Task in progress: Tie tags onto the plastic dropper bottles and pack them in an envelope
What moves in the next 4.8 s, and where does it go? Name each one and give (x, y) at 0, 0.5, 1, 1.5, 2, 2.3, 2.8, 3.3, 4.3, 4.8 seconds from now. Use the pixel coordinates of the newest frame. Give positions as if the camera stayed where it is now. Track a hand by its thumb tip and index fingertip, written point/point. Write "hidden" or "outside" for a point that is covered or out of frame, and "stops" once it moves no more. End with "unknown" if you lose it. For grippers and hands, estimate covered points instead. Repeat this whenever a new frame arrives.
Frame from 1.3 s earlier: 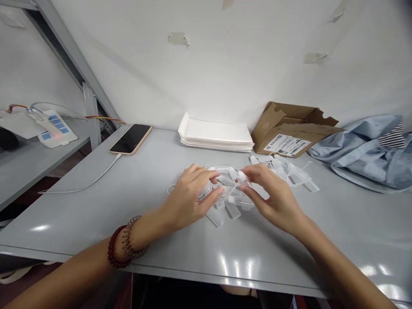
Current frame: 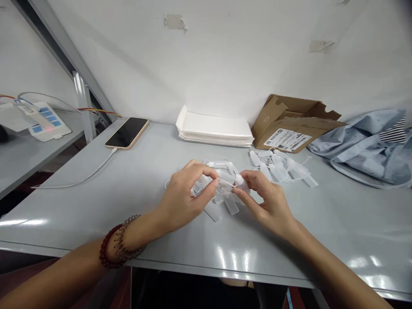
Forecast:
translucent plastic dropper bottle: (243, 184) (241, 187) (241, 187) (239, 192) (239, 194) (251, 175) (236, 172) (236, 172) (236, 172) hidden
translucent plastic dropper bottle: hidden hidden hidden hidden (255, 158) (255, 158) (255, 158) (256, 159) (268, 165) (255, 171)
left hand: (214, 182)/(218, 183) (216, 183)/(220, 184) (218, 184)/(221, 185) (219, 191)/(226, 192) (219, 192)/(229, 193) (206, 171)/(210, 161) (198, 161)/(200, 152) (201, 163)/(203, 156) (211, 175)/(214, 166) (222, 186)/(228, 177)
right hand: (238, 189)/(239, 180) (237, 191)/(233, 182) (242, 191)/(232, 183) (244, 194)/(230, 188) (240, 196)/(229, 189) (244, 179)/(241, 171) (243, 176)/(235, 165) (261, 164)/(254, 160) (262, 166)/(266, 165) (261, 177)/(266, 179)

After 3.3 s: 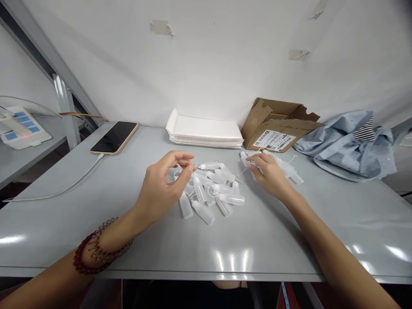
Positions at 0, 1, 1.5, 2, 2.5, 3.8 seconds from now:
translucent plastic dropper bottle: (246, 160) (255, 165) (243, 172) (244, 169) (236, 184) (232, 188)
left hand: (191, 167)/(193, 159) (201, 177)/(205, 168) (213, 188)/(218, 179) (208, 182)/(210, 179) (207, 183)/(214, 182) (209, 187)/(215, 190)
right hand: (251, 164)/(245, 161) (250, 166)/(254, 166) (249, 177)/(254, 179) (248, 175)/(254, 174) (237, 190)/(230, 180) (234, 193)/(225, 186)

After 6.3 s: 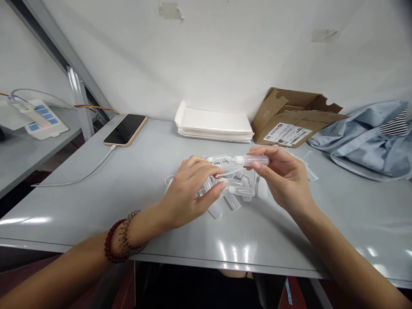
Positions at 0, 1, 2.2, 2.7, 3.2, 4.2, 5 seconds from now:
translucent plastic dropper bottle: (254, 160) (250, 169) (247, 173) (246, 174) (246, 175) (240, 185) (243, 180)
left hand: (223, 183)/(225, 176) (215, 174)/(221, 180) (215, 175)/(221, 178) (216, 175)/(221, 178) (216, 176)/(222, 181) (216, 188)/(221, 197) (217, 182)/(219, 185)
right hand: (253, 163)/(252, 155) (250, 178)/(254, 178) (250, 183)/(255, 182) (249, 184)/(252, 184) (251, 185)/(251, 186) (249, 190)/(250, 205) (250, 185)/(248, 198)

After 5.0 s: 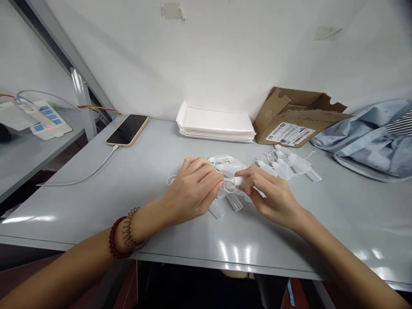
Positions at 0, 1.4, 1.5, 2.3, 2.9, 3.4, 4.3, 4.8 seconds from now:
translucent plastic dropper bottle: (245, 181) (232, 164) (232, 164) (232, 164) (232, 164) hidden hidden hidden
translucent plastic dropper bottle: hidden hidden hidden (273, 160) (279, 156) (256, 163) (246, 175) (244, 178)
left hand: (218, 182)/(220, 186) (215, 176)/(220, 175) (214, 176)/(220, 176) (215, 177)/(221, 175) (219, 180)/(223, 177) (229, 192)/(229, 183) (221, 180)/(222, 183) (221, 181)/(223, 184)
right hand: (251, 186)/(250, 199) (258, 165)/(256, 165) (267, 164)/(266, 165) (268, 162)/(270, 153) (268, 154)/(269, 145) (250, 168)/(259, 159) (242, 178)/(241, 174) (244, 179)/(238, 175)

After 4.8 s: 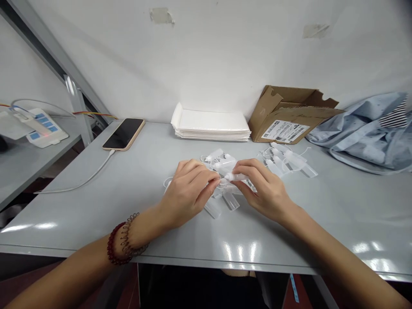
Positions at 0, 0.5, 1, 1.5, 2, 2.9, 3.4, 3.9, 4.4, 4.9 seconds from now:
translucent plastic dropper bottle: (238, 177) (237, 177) (236, 178) (234, 182) (232, 183) (228, 174) (228, 174) (228, 174) hidden hidden
translucent plastic dropper bottle: (260, 185) (260, 185) (260, 185) (260, 185) (260, 185) (260, 185) (260, 185) (262, 184) (263, 168) (251, 177)
left hand: (216, 181)/(218, 184) (216, 183)/(218, 184) (216, 184)/(219, 185) (216, 186)/(221, 189) (215, 187)/(219, 191) (209, 175)/(211, 175) (196, 172)/(210, 167) (200, 176)/(212, 172) (211, 179)/(220, 169) (215, 180)/(219, 171)
right hand: (239, 178)/(233, 175) (239, 179)/(233, 177) (243, 181)/(232, 180) (239, 187)/(228, 185) (236, 188)/(227, 187) (253, 166)/(247, 163) (270, 174)/(263, 178) (274, 186)/(259, 185) (265, 167)/(270, 166) (249, 172)/(253, 172)

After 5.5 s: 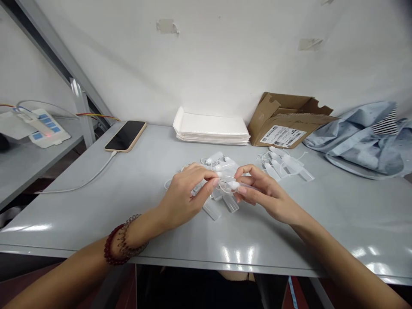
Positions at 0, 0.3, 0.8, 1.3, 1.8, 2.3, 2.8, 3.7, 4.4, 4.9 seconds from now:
translucent plastic dropper bottle: (242, 188) (243, 188) (242, 188) (243, 188) (242, 190) (241, 194) (241, 197) (229, 182) hidden hidden
translucent plastic dropper bottle: (272, 172) (272, 172) (272, 172) (272, 172) (272, 172) (272, 172) (272, 172) (273, 172) (252, 172) (245, 178)
left hand: (216, 180)/(221, 183) (216, 183)/(222, 186) (217, 184)/(222, 188) (217, 184)/(221, 190) (219, 187)/(223, 193) (220, 190)/(223, 197) (220, 193)/(224, 200) (207, 174)/(209, 178) (220, 186)/(223, 175) (217, 184)/(223, 183)
right hand: (240, 186)/(238, 180) (240, 188)/(238, 182) (241, 190)/(238, 184) (240, 189)/(238, 184) (240, 191)/(238, 186) (237, 197)/(238, 193) (234, 200)/(234, 193) (269, 171)/(271, 168) (247, 179)/(246, 172) (238, 185)/(243, 177)

